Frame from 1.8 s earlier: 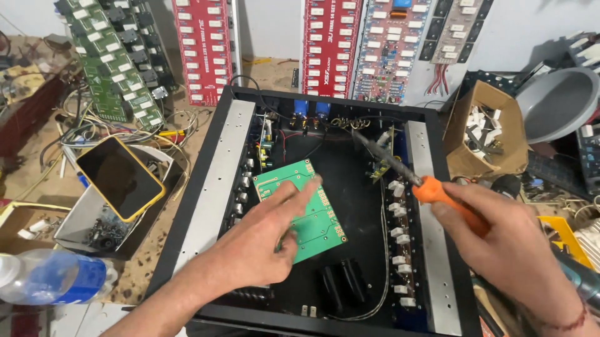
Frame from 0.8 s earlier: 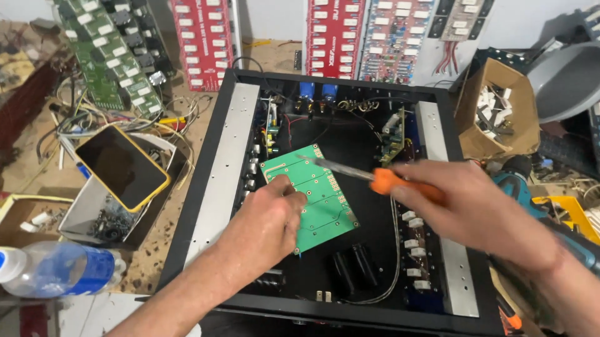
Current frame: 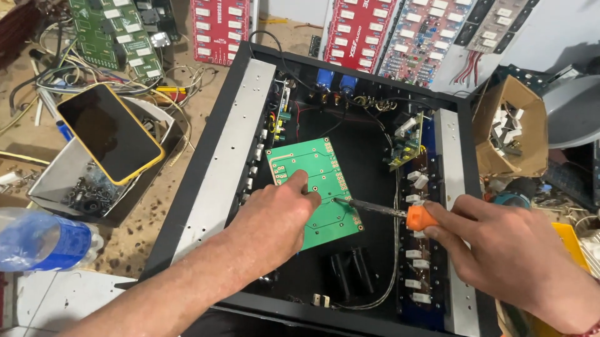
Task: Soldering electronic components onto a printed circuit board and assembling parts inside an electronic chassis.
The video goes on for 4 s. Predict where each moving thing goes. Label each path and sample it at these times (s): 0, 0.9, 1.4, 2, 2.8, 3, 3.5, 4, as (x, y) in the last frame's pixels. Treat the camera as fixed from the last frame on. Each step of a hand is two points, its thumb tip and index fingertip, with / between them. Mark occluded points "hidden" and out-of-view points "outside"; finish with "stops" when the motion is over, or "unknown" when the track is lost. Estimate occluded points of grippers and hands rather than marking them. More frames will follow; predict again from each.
left hand: (281, 219)/(302, 211) (283, 221)/(304, 211) (285, 221)/(303, 212) (287, 219)/(307, 214) (288, 222)/(307, 214) (286, 221)/(308, 213) (303, 237)/(305, 238) (286, 263)/(323, 223)
right hand: (436, 232)/(430, 212) (436, 237)/(426, 207) (436, 240)/(425, 204) (436, 238)/(427, 206) (435, 239)/(426, 205) (435, 239)/(426, 206) (435, 239)/(425, 203) (436, 245)/(427, 207)

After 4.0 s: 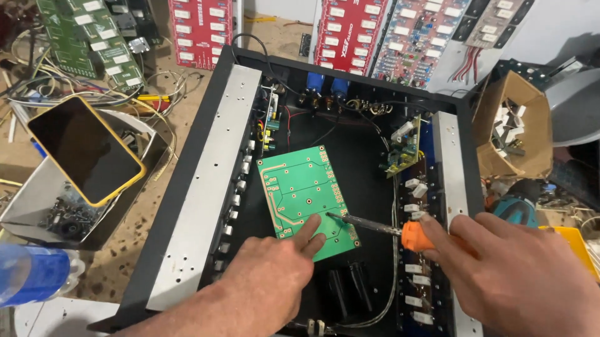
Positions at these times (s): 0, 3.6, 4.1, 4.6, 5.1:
green capacitor circuit board: (308, 201) (321, 218) (323, 221) (307, 212) (324, 213)
left hand: (278, 288)/(317, 241) (283, 250)/(307, 233) (297, 229)/(318, 189) (263, 230)/(354, 200) (290, 249)/(344, 185)

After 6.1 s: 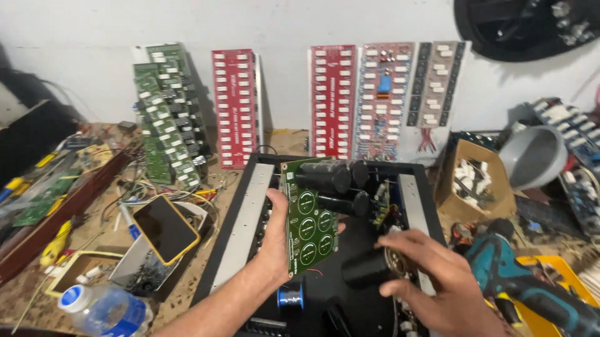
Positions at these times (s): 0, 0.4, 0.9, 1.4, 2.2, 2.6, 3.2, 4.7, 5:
green capacitor circuit board: (309, 213) (323, 225) (326, 225) (318, 225) (311, 219) (301, 217) (307, 236) (320, 241) (319, 244)
black cylindrical capacitor: (373, 268) (378, 250) (422, 247) (414, 235) (369, 243) (347, 243) (344, 228) (379, 236) (379, 239)
left hand: (267, 193)/(332, 202) (294, 201)/(350, 219) (302, 197)/(349, 220) (308, 195)/(339, 224) (277, 192)/(341, 203) (267, 200)/(325, 192) (289, 217)/(316, 188) (324, 290)/(350, 204) (324, 287)/(350, 201)
right hand: (378, 282)/(372, 239) (385, 273)/(397, 241) (439, 233)/(415, 206) (423, 240)/(393, 224) (373, 257)/(372, 222) (353, 266)/(361, 221) (358, 251)/(377, 210) (403, 260)/(422, 215) (403, 267)/(421, 220)

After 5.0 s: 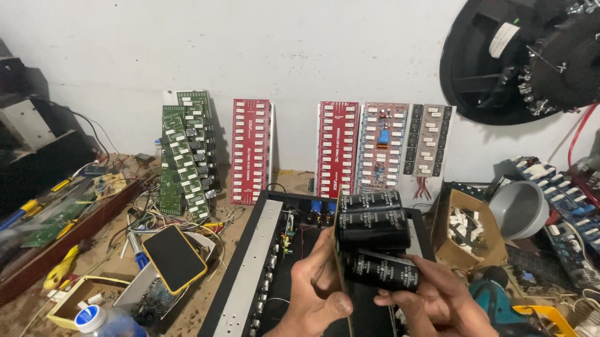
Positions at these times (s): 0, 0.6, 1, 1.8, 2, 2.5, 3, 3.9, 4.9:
green capacitor circuit board: (341, 264) (350, 264) (356, 266) (365, 268) (361, 269) (344, 256) (367, 239) (325, 279) (317, 285)
black cylindrical capacitor: (384, 271) (385, 274) (382, 268) (375, 263) (376, 259) (366, 257) hidden hidden hidden
left hand: (349, 294)/(364, 232) (355, 306)/(357, 224) (363, 306)/(378, 254) (365, 295)/(372, 260) (367, 297)/(371, 265) (363, 278)/(350, 244) (382, 279)/(327, 216) (335, 273)/(322, 275) (322, 287)/(301, 277)
right hand: (406, 298)/(421, 257) (404, 287)/(413, 257) (399, 280)/(420, 250) (390, 271)/(400, 230) (386, 277)/(403, 235) (341, 295)/(390, 223) (366, 255)/(367, 236) (337, 272)/(337, 283) (325, 278)/(321, 285)

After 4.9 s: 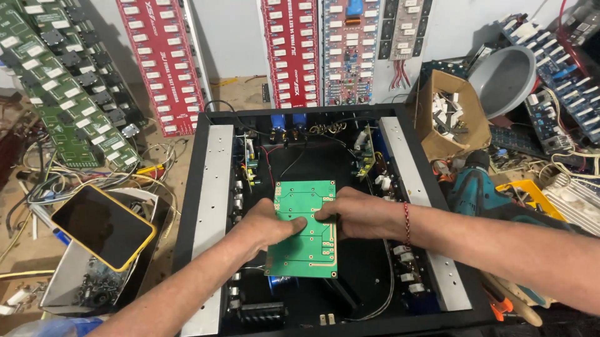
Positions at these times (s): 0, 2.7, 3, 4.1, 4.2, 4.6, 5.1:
orange-handled soldering iron: hidden hidden hidden (398, 193) (393, 203) (389, 199) (386, 201)
green capacitor circuit board: (304, 228) (320, 230) (320, 230) (301, 221) stops
blue spool of solder wire: (281, 280) (256, 315) stops
left hand: (308, 223)/(278, 213) (229, 252)/(265, 210) (298, 215)/(311, 192) (275, 218)/(279, 220) (273, 220)/(278, 219) (273, 226)/(280, 224) (271, 231)/(281, 225)

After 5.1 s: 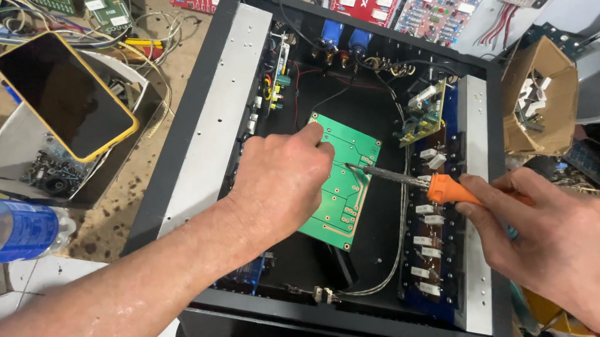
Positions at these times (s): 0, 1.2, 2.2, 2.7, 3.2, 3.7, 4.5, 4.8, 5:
orange-handled soldering iron: (439, 188) (439, 185) (440, 185) (439, 185) (439, 185) (439, 185) (439, 181) (441, 172) (440, 169)
left hand: (286, 179)/(302, 176) (288, 177)/(302, 175) (292, 173)/(304, 172) (293, 174)/(305, 174) (296, 175)/(310, 172) (300, 175)/(311, 171) (304, 172)/(313, 171) stops
right hand: (469, 213)/(472, 177) (469, 208)/(469, 172) (470, 212)/(469, 176) (470, 214)/(469, 173) (468, 213)/(468, 174) (469, 210)/(468, 176) (471, 203)/(469, 176) (475, 189)/(467, 166) (481, 181)/(467, 159)

